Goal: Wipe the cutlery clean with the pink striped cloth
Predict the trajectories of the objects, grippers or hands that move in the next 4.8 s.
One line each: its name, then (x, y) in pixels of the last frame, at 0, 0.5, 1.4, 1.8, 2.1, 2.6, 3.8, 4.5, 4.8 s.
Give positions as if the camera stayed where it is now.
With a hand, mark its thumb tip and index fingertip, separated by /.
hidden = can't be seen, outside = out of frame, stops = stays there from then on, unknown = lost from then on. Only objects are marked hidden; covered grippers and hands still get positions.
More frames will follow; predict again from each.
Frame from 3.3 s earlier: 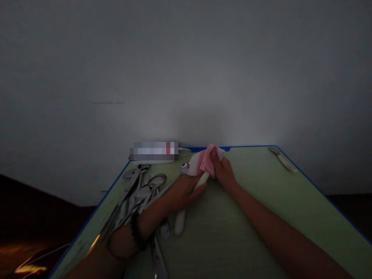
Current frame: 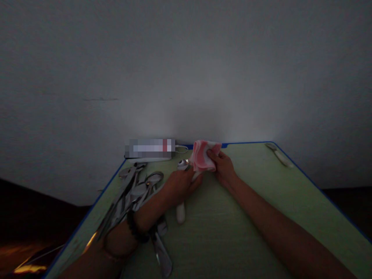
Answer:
pink and white striped cloth: (204, 155) (201, 156) (205, 151) (206, 139) (218, 121) hidden (205, 191) (205, 182) (200, 180)
white-handled fork: (198, 174) (197, 173) (200, 170) (199, 160) (201, 147) (201, 159) (194, 167) (191, 156) (190, 160)
left hand: (200, 178)/(197, 175) (201, 177)/(198, 175) (202, 177)/(201, 177) (196, 167)/(197, 177) (193, 159)/(196, 168) (197, 167)/(192, 179) (194, 168)/(190, 180) (181, 152)/(182, 162) (181, 156)/(177, 167)
right hand: (208, 153)/(208, 151) (206, 155)/(205, 153) (209, 154)/(204, 157) (211, 141)/(211, 144) (226, 124)/(221, 130) unknown

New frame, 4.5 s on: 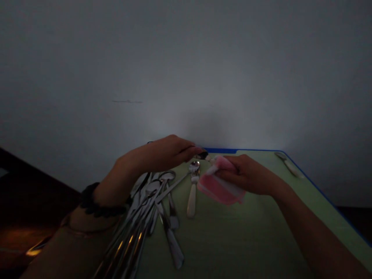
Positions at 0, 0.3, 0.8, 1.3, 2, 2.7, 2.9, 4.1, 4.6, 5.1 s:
pink and white striped cloth: (220, 183) (215, 181) (228, 185) (234, 183) (238, 183) (241, 187) (239, 190) (240, 193) (230, 194) (233, 178)
white-handled fork: (209, 158) (207, 161) (220, 163) (226, 161) (229, 162) (221, 163) (217, 163) (219, 168) (217, 169) (219, 165)
left hand: (201, 154)/(199, 163) (200, 157)/(194, 166) (217, 166)/(214, 175) (224, 165)/(212, 172) (223, 162)/(213, 170) (208, 158)/(206, 160) (205, 155)/(204, 161) (210, 164)/(199, 176) (214, 171)/(206, 177) (204, 165)/(198, 173)
right hand: (219, 175)/(222, 179) (215, 175)/(218, 177) (226, 177)/(226, 179) (231, 173)/(233, 176) (233, 173)/(236, 176) (234, 178)/(232, 180) (233, 179)/(233, 179) (230, 183)/(234, 186) (224, 181)/(226, 186) (234, 179)/(236, 176)

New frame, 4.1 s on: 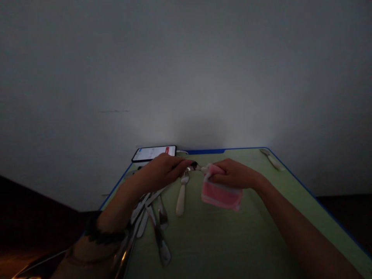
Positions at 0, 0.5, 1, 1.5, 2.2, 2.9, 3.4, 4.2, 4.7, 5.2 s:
pink and white striped cloth: (221, 189) (211, 191) (216, 176) (211, 180) (220, 183) (226, 171) (228, 157) (216, 164) (211, 172) (208, 179)
white-handled fork: (201, 168) (200, 169) (203, 165) (205, 166) (206, 165) (199, 155) (194, 162) (197, 187) stops
left hand: (191, 165)/(183, 177) (196, 171)/(191, 178) (187, 166)/(184, 174) (195, 167)/(190, 173) (194, 162)/(191, 170) (180, 153)/(179, 157) (176, 157)/(174, 165) (180, 177)/(176, 186) (185, 175)/(178, 186) (185, 177)/(175, 189)
right hand: (212, 180)/(217, 183) (206, 180)/(209, 184) (216, 177)/(219, 174) (211, 176)/(214, 177) (213, 175)/(220, 178) (221, 166)/(224, 167) (231, 148)/(231, 156) (214, 157)/(209, 159) (208, 163)/(200, 169) (205, 161)/(197, 167)

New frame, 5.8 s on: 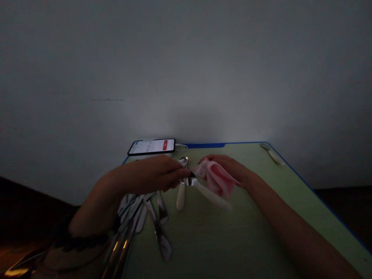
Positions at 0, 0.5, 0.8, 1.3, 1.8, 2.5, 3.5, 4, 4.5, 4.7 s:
pink and white striped cloth: (217, 177) (223, 177) (227, 177) (215, 191) (232, 182) (215, 177) (226, 162) (221, 163) (210, 164) (211, 161)
white-handled fork: (203, 190) (206, 191) (208, 188) (205, 169) (203, 155) (200, 147) (212, 165) (214, 165) (209, 181) (214, 178)
left hand: (192, 175)/(175, 190) (193, 175)/(174, 192) (195, 173)/(181, 189) (202, 161)/(193, 175) (189, 147)/(180, 163) (196, 144)/(196, 147) (216, 178)/(214, 184) (217, 176)/(213, 190) (217, 181)/(214, 197) (217, 182)/(216, 196)

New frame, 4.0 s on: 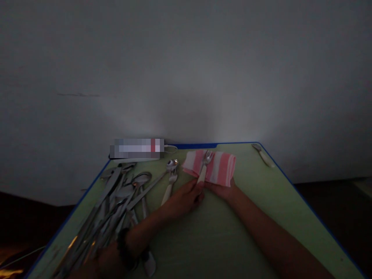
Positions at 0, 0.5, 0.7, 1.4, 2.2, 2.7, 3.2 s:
pink and white striped cloth: (212, 167) (199, 169) (200, 166) (203, 164) (203, 164) (208, 163) (208, 165)
white-handled fork: (203, 171) (198, 189) (203, 185) (204, 183) (201, 184) (206, 181) (205, 177)
left hand: (205, 183)/(201, 198) (206, 188)/(202, 205) stops
right hand: (216, 163)/(208, 161) (204, 162)/(200, 163) (208, 159)/(202, 163) (210, 158)/(204, 164) (205, 162)/(203, 159) (220, 154)/(207, 161) (215, 157)/(204, 163)

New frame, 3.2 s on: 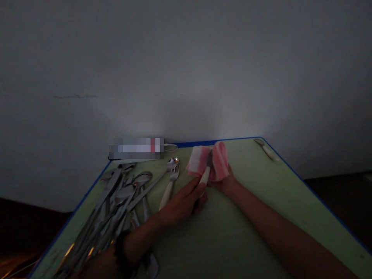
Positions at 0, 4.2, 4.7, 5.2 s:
white-handled fork: (206, 173) (209, 184) (207, 182) (207, 178)
left hand: (206, 185)/(208, 193) (211, 194)/(213, 201) (210, 192)/(213, 195) unknown

